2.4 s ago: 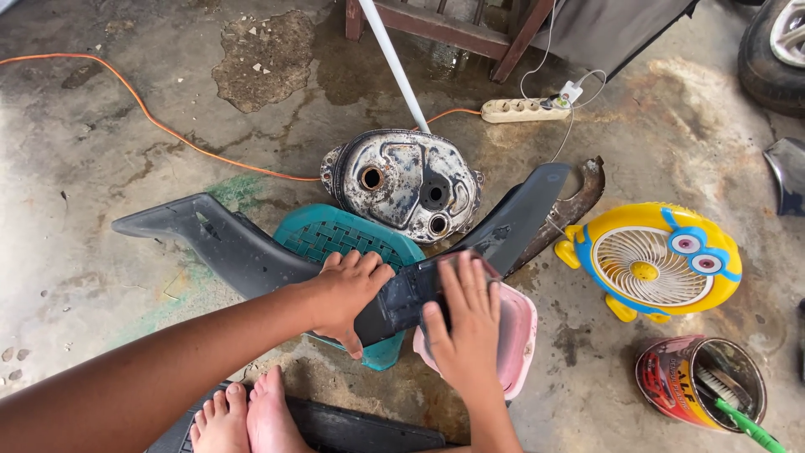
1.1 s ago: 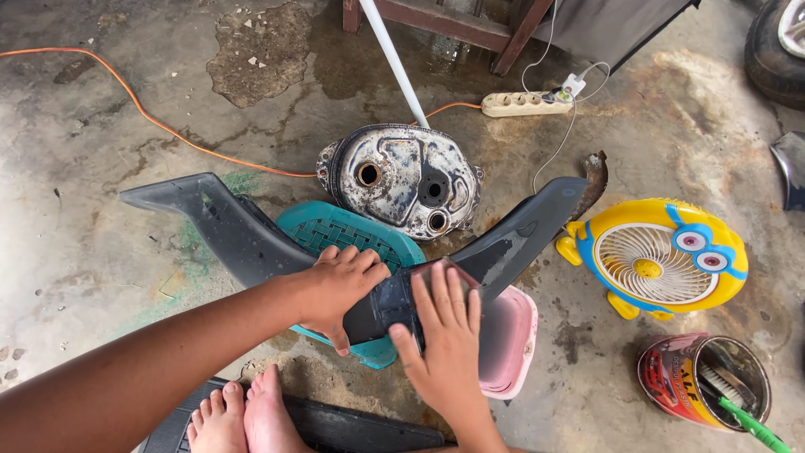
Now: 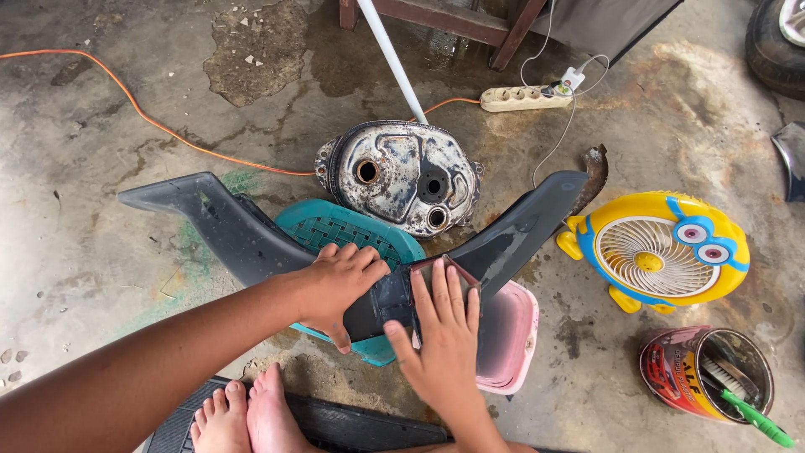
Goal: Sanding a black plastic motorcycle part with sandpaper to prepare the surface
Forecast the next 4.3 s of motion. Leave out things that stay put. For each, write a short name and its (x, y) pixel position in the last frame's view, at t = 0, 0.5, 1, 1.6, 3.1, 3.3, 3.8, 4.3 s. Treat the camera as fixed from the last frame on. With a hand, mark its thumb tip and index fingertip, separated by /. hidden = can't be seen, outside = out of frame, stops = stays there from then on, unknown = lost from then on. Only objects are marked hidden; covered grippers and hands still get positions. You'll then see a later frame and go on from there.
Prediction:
reddish-brown sandpaper piece: (444, 274) (474, 265) (474, 269) (446, 274) (451, 271) (475, 262) (481, 265) (440, 275)
right hand: (389, 322)/(415, 271) (427, 301)/(449, 256) (414, 307)/(450, 259) (399, 315)/(415, 267) (404, 314)/(427, 262) (445, 295)/(454, 252) (427, 297)/(466, 253) (386, 330)/(414, 272)

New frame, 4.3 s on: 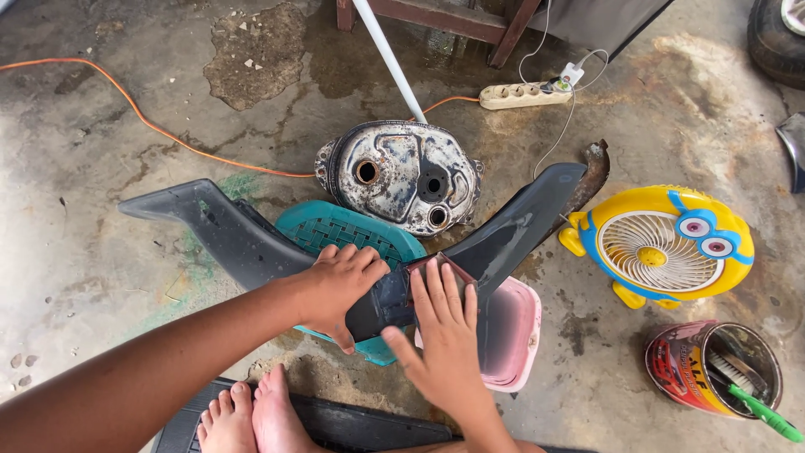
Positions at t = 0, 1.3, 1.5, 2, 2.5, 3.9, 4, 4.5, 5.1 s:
reddish-brown sandpaper piece: (440, 273) (483, 262) (433, 275) (473, 260) (449, 272) (477, 261) (473, 263) (436, 272) (480, 259)
right hand: (387, 329)/(414, 271) (433, 295)/(469, 250) (393, 325)/(413, 268) (434, 296)/(458, 252) (398, 312)/(432, 260) (436, 294)/(462, 250) (422, 298)/(461, 254) (387, 320)/(419, 266) (443, 291)/(466, 249)

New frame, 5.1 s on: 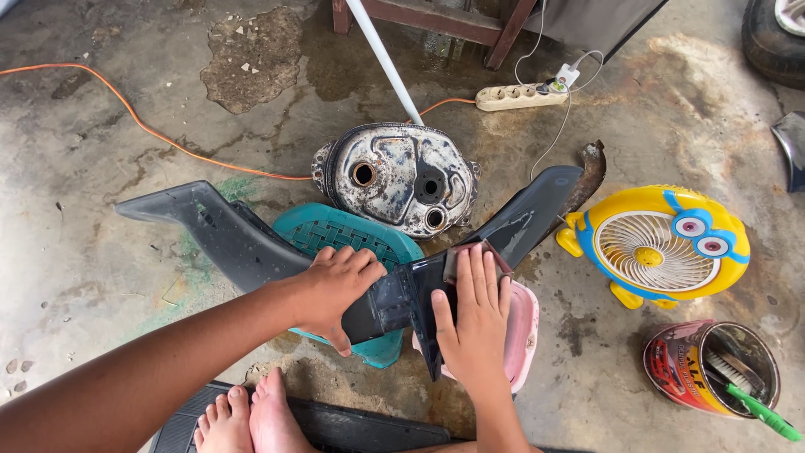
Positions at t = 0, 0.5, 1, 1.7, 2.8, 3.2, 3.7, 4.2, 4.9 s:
reddish-brown sandpaper piece: (477, 260) (454, 270) (429, 277) (435, 277) (443, 267) (427, 268) (480, 248) (444, 273) (434, 277)
right hand: (440, 293)/(463, 251) (409, 305)/(442, 259) (377, 333)/(407, 271) (387, 323)/(415, 266) (390, 319)/(414, 259) (380, 327)/(399, 265) (447, 279)/(465, 237) (393, 319)/(422, 264) (379, 330)/(410, 273)

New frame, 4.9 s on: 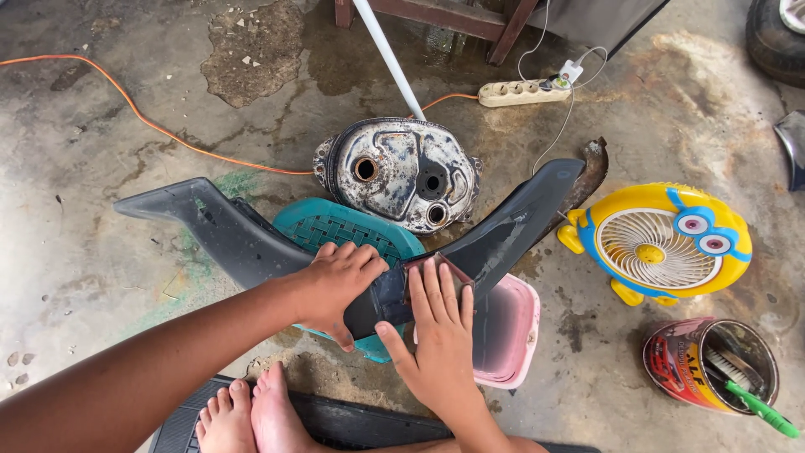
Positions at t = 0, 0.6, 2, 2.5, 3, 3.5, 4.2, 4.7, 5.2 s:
reddish-brown sandpaper piece: (436, 273) (472, 261) (480, 255) (457, 265) (435, 271) (449, 270) (434, 281) (462, 276) (410, 313)
right hand: (381, 325)/(413, 269) (421, 294)/(456, 250) (440, 286)/(465, 244) (407, 301)/(440, 254) (385, 319)/(413, 264) (404, 311)/(429, 260) (389, 334)/(413, 276) (413, 319)/(446, 268) (376, 379)/(385, 310)

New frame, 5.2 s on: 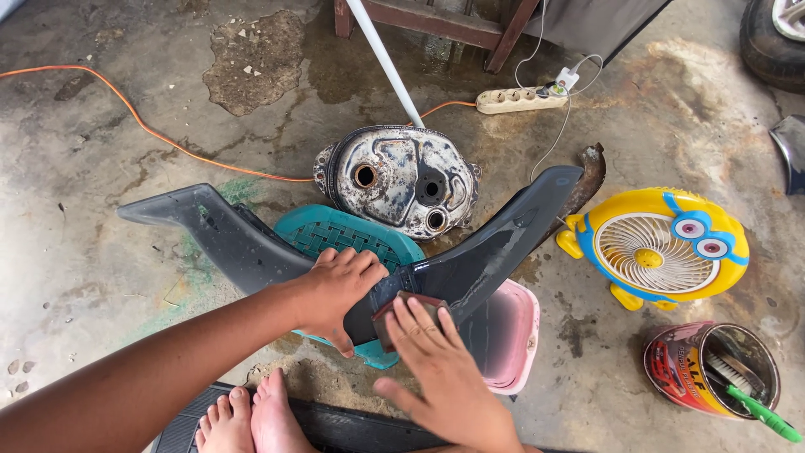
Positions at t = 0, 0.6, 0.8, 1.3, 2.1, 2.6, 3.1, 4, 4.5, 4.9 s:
reddish-brown sandpaper piece: (410, 318) (411, 316) (443, 286) (422, 305) (459, 276) (414, 303) (446, 282) (412, 310) (446, 282) (430, 295)
right hand: (377, 384)/(386, 316) (376, 391)/(388, 314) (390, 353)/(429, 280) (390, 374)/(400, 298) (415, 325)/(442, 270) (375, 385)/(393, 301) (402, 340)/(426, 274) (380, 386)/(389, 309) (401, 349)/(421, 280) (389, 371)/(409, 291)

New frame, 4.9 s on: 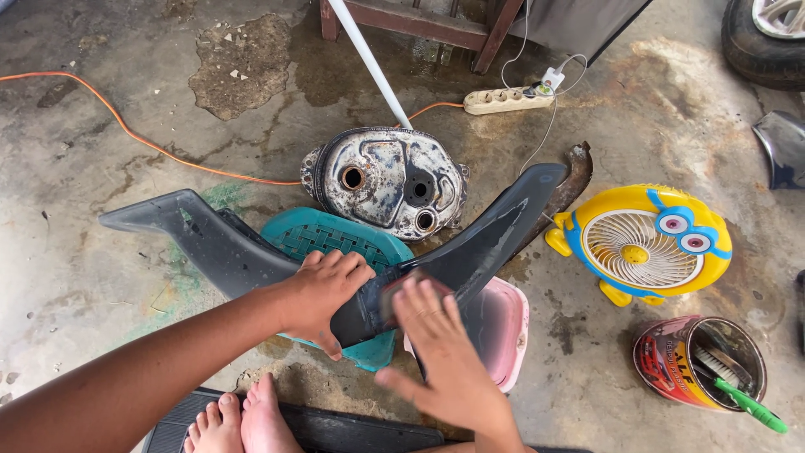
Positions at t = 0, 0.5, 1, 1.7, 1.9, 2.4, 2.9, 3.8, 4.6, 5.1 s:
reddish-brown sandpaper piece: (416, 297) (416, 296) (424, 286) (428, 282) (417, 292) (428, 281) (407, 296) (429, 276) (431, 273) (452, 259)
right hand: (376, 374)/(395, 293) (383, 366)/(396, 290) (376, 363)/(406, 282) (376, 356)/(410, 276) (384, 362)/(396, 288) (376, 353)/(409, 276) (373, 364)/(387, 292) (374, 336)/(416, 269) (386, 321)/(409, 264) (407, 303)/(436, 252)

